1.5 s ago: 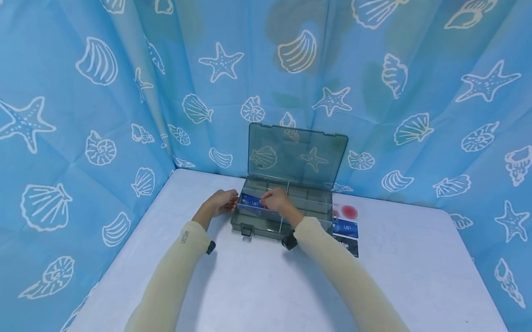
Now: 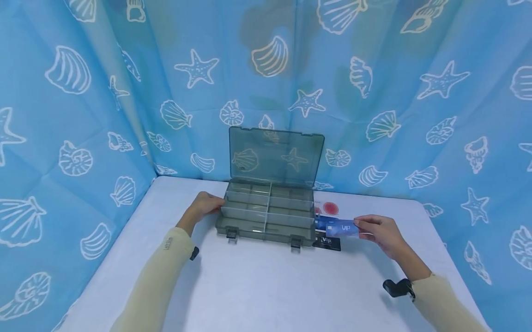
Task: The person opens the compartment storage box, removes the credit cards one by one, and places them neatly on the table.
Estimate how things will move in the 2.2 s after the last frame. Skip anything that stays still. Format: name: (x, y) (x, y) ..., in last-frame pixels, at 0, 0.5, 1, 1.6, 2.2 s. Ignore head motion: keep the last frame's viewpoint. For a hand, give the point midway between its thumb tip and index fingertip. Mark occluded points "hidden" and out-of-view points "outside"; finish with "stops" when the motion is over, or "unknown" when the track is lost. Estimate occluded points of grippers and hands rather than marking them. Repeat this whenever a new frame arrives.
blue VIP card: (342, 229) (330, 254) (326, 257) (326, 259) hidden
right hand: (355, 216) (343, 240) (340, 245) (335, 255) unknown

